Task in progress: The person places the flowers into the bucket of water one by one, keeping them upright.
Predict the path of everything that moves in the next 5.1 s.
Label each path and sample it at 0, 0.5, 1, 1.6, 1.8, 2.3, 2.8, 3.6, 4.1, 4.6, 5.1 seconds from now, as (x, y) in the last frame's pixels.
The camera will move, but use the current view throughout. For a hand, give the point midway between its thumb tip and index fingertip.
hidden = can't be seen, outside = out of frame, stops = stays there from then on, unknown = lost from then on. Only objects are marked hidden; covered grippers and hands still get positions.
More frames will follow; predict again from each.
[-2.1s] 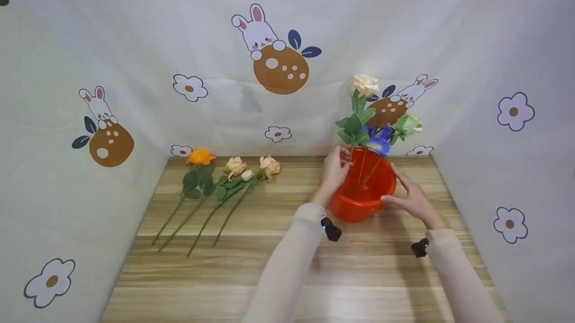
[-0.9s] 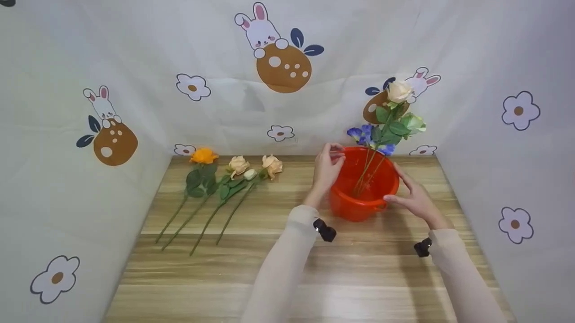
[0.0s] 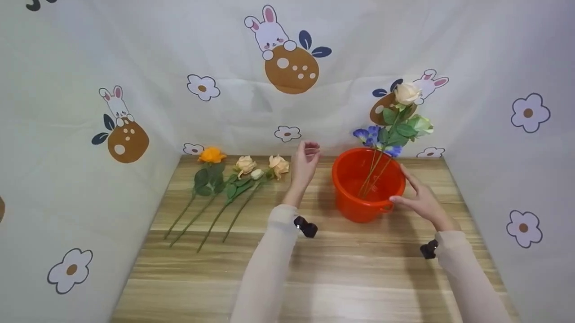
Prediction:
peach rose: (255, 190) (255, 190) (255, 190) (255, 190) (255, 190) (255, 190) (253, 184) (264, 175) (266, 157) (266, 146) (271, 138)
left hand: (315, 152) (295, 155) (273, 166) (250, 184) (245, 191) (242, 200) (245, 203) (251, 201) (255, 188) (258, 178) (262, 171)

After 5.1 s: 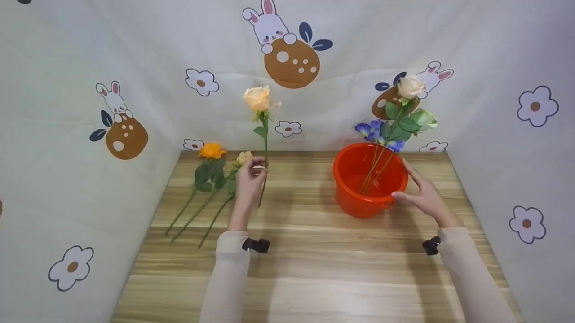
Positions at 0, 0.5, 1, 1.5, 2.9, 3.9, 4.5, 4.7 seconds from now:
peach rose: (266, 143) (271, 132) (284, 117) (308, 102) (370, 117) (375, 145) (369, 145) (365, 145)
left hand: (263, 167) (270, 159) (284, 148) (306, 137) (363, 146) (361, 167) stops

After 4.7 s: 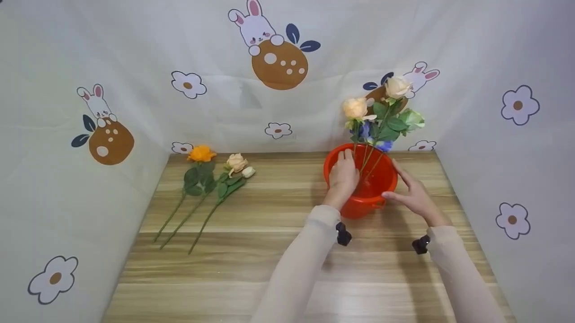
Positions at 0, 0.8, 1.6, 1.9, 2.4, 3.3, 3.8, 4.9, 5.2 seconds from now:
left hand: (350, 163) (343, 153) (314, 152) (303, 155) (282, 163) (232, 184) (213, 194) (216, 214) (220, 211)

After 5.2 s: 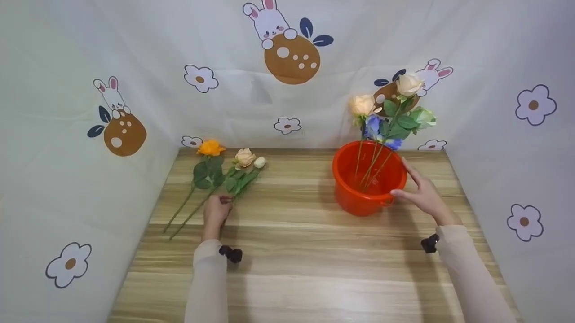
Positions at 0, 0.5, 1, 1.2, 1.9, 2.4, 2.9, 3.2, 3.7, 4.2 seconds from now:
white tulip: (233, 195) (242, 185) (249, 164) (254, 155) (278, 135) (302, 114) (331, 109) (340, 114) (353, 129) (357, 138)
left hand: (228, 204) (237, 190) (245, 176) (250, 170) (275, 152) (300, 136) (329, 131) (339, 134) (349, 145) (351, 154)

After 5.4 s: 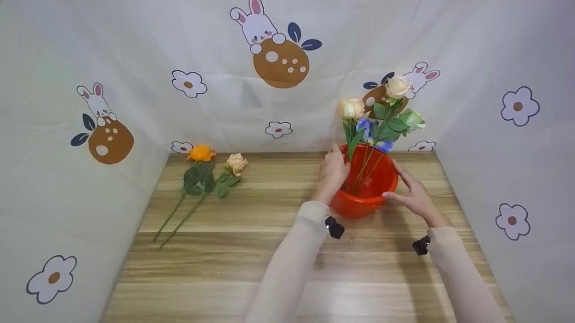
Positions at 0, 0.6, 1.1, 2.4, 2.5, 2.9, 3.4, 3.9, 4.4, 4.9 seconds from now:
peach rose: (205, 196) (205, 196) (205, 196) (205, 196) (205, 196) (205, 196) (205, 196) (205, 204) (214, 205) (215, 194)
left hand: (340, 158) (326, 147) (309, 146) (243, 169) (235, 172) (213, 185) (195, 198) (195, 208) (205, 215) (205, 208)

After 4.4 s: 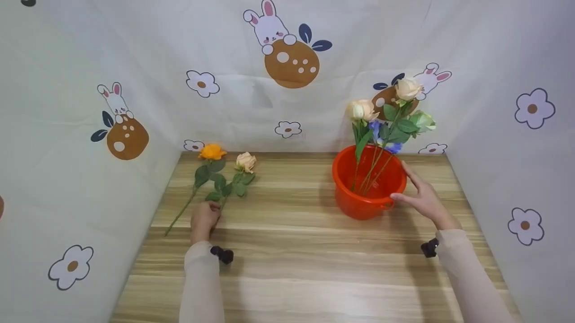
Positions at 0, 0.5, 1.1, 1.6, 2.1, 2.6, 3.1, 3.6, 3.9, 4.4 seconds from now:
peach rose: (225, 197) (226, 186) (221, 171) (220, 150) (231, 131) (254, 107) (295, 87) (328, 92) (337, 103) (344, 121)
left hand: (215, 212) (215, 205) (217, 188) (219, 170) (230, 154) (254, 136) (292, 125) (324, 127) (335, 131) (343, 142)

